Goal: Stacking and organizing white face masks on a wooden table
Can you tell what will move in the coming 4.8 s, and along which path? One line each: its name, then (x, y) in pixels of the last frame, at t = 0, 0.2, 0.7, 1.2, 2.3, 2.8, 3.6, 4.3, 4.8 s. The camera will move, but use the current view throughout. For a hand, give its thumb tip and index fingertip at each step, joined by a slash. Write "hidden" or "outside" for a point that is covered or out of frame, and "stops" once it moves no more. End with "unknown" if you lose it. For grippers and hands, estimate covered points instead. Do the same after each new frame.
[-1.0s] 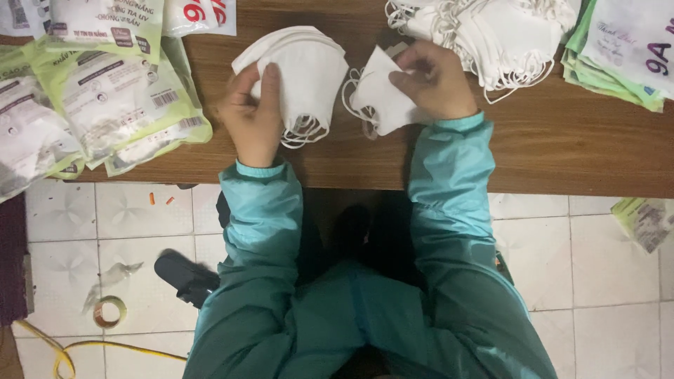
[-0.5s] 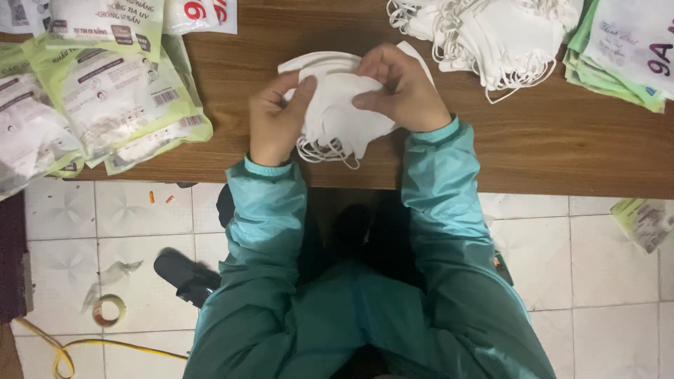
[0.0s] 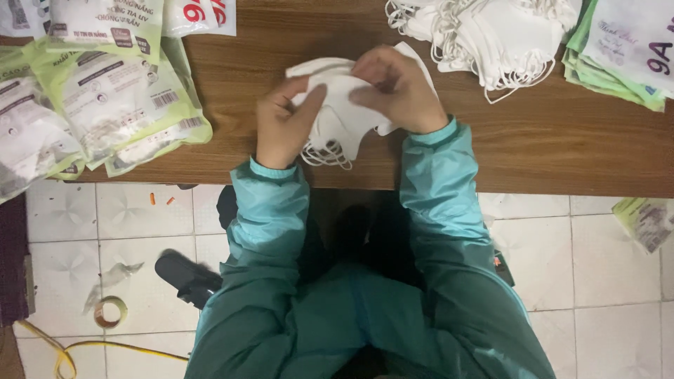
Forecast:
stack of white face masks: (324, 103) (303, 83) (302, 83) (295, 78) (309, 98) (313, 91) (318, 79) (325, 77) (290, 118)
left hand: (322, 89)/(325, 84) (288, 73)/(284, 66) (273, 70)/(270, 65) (276, 70)/(267, 62) (280, 77)/(264, 45) (255, 63)/(287, 78) (300, 76)/(267, 45) (276, 72)/(273, 39) (247, 61)/(299, 79)
right hand: (352, 96)/(360, 75) (394, 66)/(402, 63) (409, 80)/(410, 64) (408, 54)/(415, 51) (316, 101)/(331, 78) (333, 100)/(332, 81) (342, 72)/(337, 50) (342, 76)/(349, 50) (307, 135)/(305, 89)

